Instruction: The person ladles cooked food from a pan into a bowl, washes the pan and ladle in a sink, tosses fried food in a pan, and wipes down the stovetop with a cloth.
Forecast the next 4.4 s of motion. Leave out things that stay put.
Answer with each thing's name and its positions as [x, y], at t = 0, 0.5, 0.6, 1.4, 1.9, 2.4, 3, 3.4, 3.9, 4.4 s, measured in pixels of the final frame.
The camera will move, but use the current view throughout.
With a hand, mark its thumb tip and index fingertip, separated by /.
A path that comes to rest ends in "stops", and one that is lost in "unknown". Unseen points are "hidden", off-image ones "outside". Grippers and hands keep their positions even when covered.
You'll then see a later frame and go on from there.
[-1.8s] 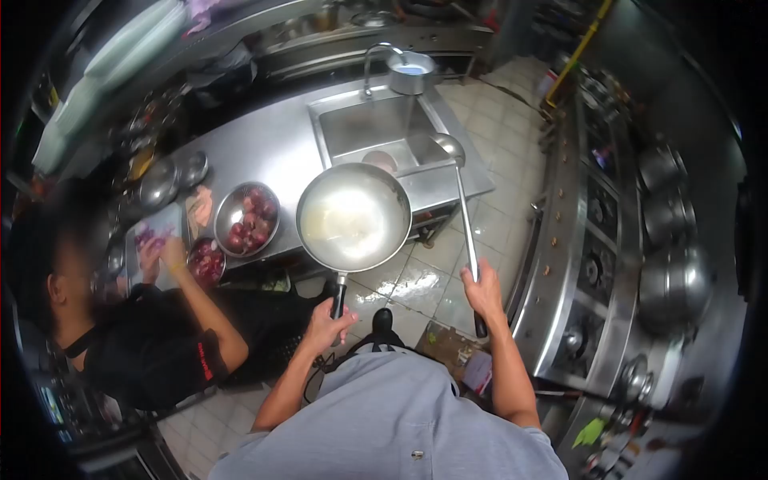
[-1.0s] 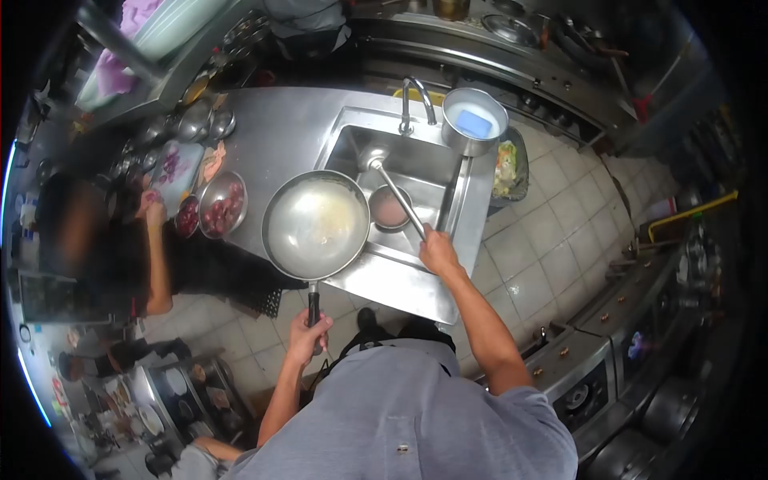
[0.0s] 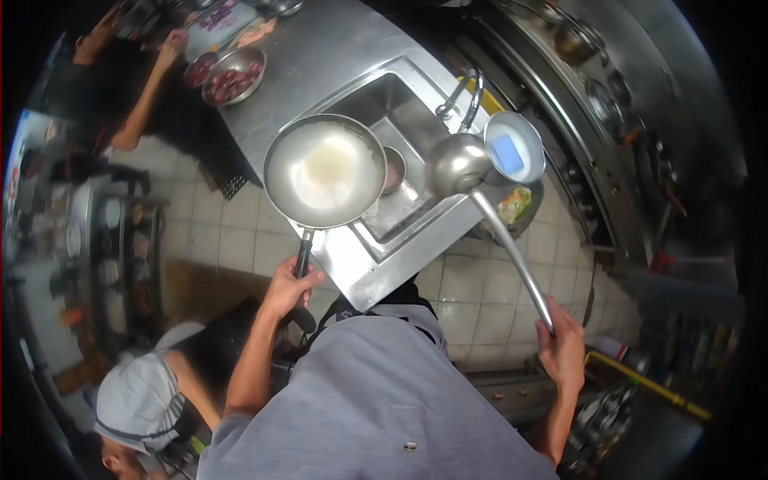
orange frying pan with black handle: [324, 174] [395, 169] [397, 170] [392, 185] stops
long steel ladle: [499, 228] [516, 177] [499, 186] [438, 232] [441, 221] [436, 209] [444, 223] [440, 211] [447, 241] [448, 213]
left hand: [323, 274]/[310, 272] [411, 259]/[397, 260] [412, 257]/[401, 259] [395, 259]/[386, 259] [397, 261]/[389, 259] [396, 258]/[388, 259] [387, 260]/[379, 260] stops
right hand: [544, 327]/[545, 298] [569, 246]/[566, 221] [544, 250]/[540, 227] [470, 258]/[472, 266] [459, 246]/[462, 254] [441, 218]/[443, 223] [465, 251]/[463, 257] [448, 230]/[447, 232] [476, 270]/[477, 277] [455, 232]/[455, 236]

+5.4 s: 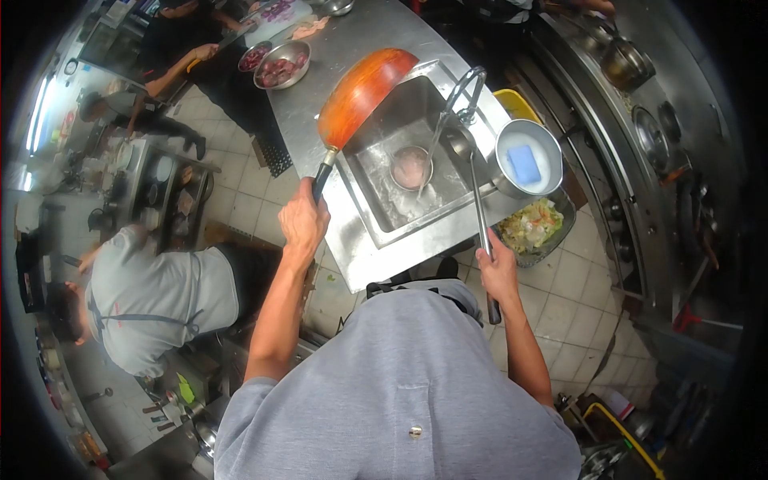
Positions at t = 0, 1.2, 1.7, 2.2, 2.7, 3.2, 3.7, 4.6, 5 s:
orange frying pan with black handle: [364, 98] [274, 317] [327, 371] [365, 354] [391, 370] hidden hidden hidden hidden
long steel ladle: [480, 214] [398, 229] [343, 295] [401, 316] [414, 302] [414, 305] [414, 308] [409, 322] [416, 322]
left hand: [319, 198]/[313, 182] [353, 339]/[350, 342] [398, 400]/[391, 386] [400, 349]/[403, 352] [417, 353]/[418, 355] [406, 377]/[407, 379] [422, 382]/[425, 388] [439, 372]/[447, 376] [424, 359]/[427, 360]
right hand: [481, 250]/[489, 228] [458, 266]/[459, 261] [426, 316]/[421, 309] [449, 318]/[446, 312] [442, 300]/[442, 295] [438, 302]/[438, 299] [438, 305]/[438, 302] [435, 320]/[432, 318] [437, 321]/[435, 318]

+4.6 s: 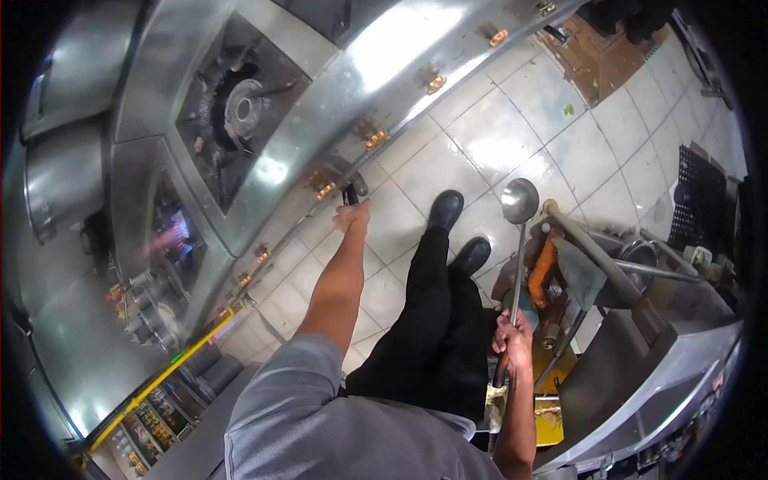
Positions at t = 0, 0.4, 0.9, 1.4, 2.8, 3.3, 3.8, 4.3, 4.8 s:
long steel ladle: [520, 264] [503, 260] [487, 177] [458, 208] [422, 356] [301, 402] [237, 393] [167, 344] [146, 301]
left hand: [371, 199]/[357, 203] [404, 187]/[399, 188] [374, 179]/[367, 178] [382, 181]/[379, 178] [301, 399]/[302, 389] [301, 417]/[302, 412] [275, 403]/[277, 397] [247, 403]/[251, 399] [186, 371]/[188, 369]
right hand: [501, 318]/[505, 314] [491, 308]/[496, 304] [491, 216]/[496, 208] [485, 263]/[488, 255] [443, 378]/[446, 386] [312, 418]/[322, 425] [261, 423]/[267, 415] [177, 370]/[182, 363] [155, 335]/[159, 330]

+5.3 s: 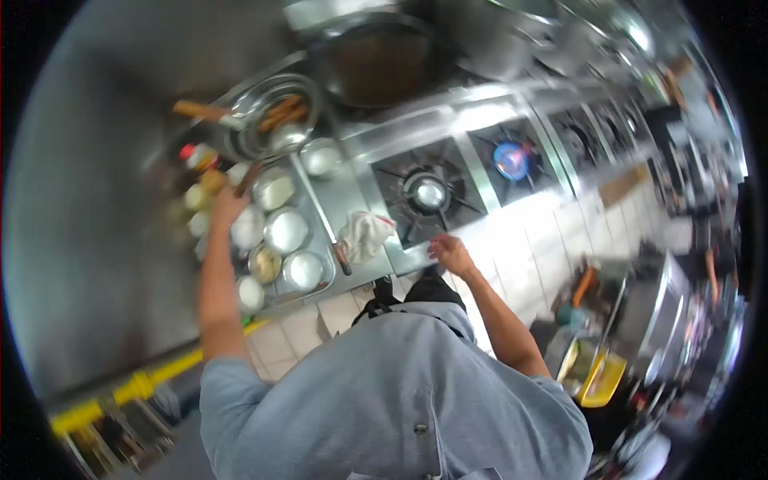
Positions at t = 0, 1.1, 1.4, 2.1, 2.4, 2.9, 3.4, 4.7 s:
mesh strainer with brown wooden handle: [274, 126] [251, 130] [260, 133] [362, 102] [540, 155] [670, 257] [695, 292] [724, 300]
fried spring rolls: [282, 113] [270, 109] [282, 111] [396, 86] [563, 154] [679, 255] [702, 289] [728, 298]
left hand: [248, 196]/[240, 196] [270, 186]/[269, 195] [283, 200]/[282, 211] [427, 266]/[387, 243] [548, 265]/[543, 262] [648, 265]/[653, 244] [664, 239]/[659, 234] [684, 193]/[681, 190]
right hand: [435, 244]/[431, 244] [510, 224]/[497, 226] [508, 225]/[498, 229] [487, 307]/[484, 309] [545, 284]/[539, 284] [655, 252]/[651, 247] [686, 286]/[683, 285] [716, 296]/[716, 295]

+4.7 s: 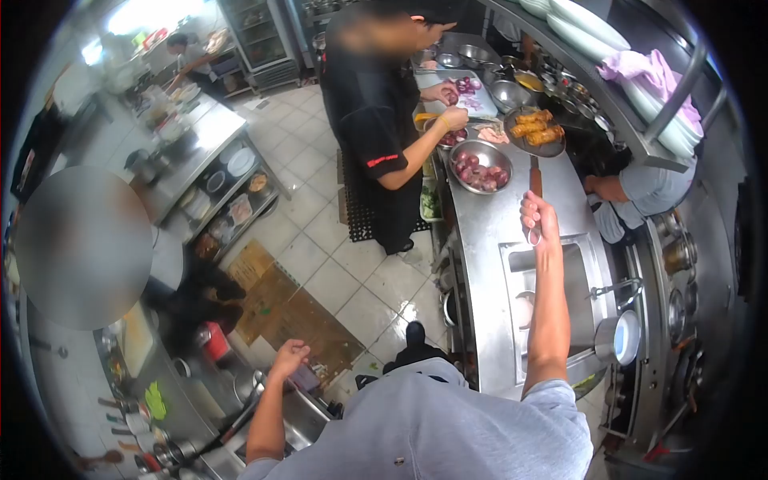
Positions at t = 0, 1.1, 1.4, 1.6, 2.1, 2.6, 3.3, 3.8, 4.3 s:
mesh strainer with brown wooden handle: [535, 138] [484, 74] [490, 73] [484, 60] hidden hidden hidden hidden hidden
fried spring rolls: [536, 127] [484, 68] [489, 69] [484, 54] hidden hidden hidden hidden hidden
left hand: [308, 349]/[302, 344] [333, 271]/[330, 272] [343, 275]/[339, 275] [336, 275]/[335, 275] [342, 296]/[335, 300] [364, 252]/[354, 252] [347, 289]/[346, 285] [355, 255]/[347, 262] [352, 268]/[348, 270]
right hand: [530, 191]/[534, 201] [485, 113]/[487, 115] [490, 113]/[491, 115] [487, 99]/[486, 100] [462, 92]/[453, 94] [386, 141]/[379, 146] [395, 158]/[388, 163] [394, 156]/[387, 161] [398, 141]/[392, 146]

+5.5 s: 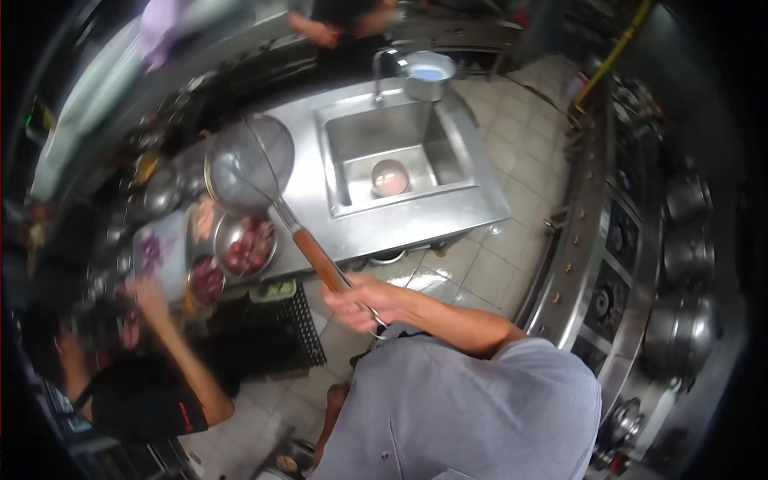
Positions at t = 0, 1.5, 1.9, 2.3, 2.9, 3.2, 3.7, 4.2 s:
mesh strainer with brown wooden handle: [254, 174] [622, 125] [643, 127] [647, 98] [660, 117] [656, 130] stops
white cloth with red trim: hidden [619, 113] [619, 113] [619, 113] [619, 113] [619, 113] [611, 110] [613, 157]
left hand: [348, 384]/[352, 387] [593, 147]/[588, 147] [621, 120]/[618, 123] [596, 95]/[590, 96] [573, 65]/[569, 65] [582, 62]/[580, 63] [595, 74]/[594, 76] [596, 81]/[595, 81]
right hand: [333, 292]/[342, 294] [626, 140]/[623, 137] [640, 131]/[636, 130] [647, 103]/[644, 104] [646, 98]/[645, 98] [639, 108]/[640, 113] [612, 105]/[615, 109] [614, 155]/[621, 160]

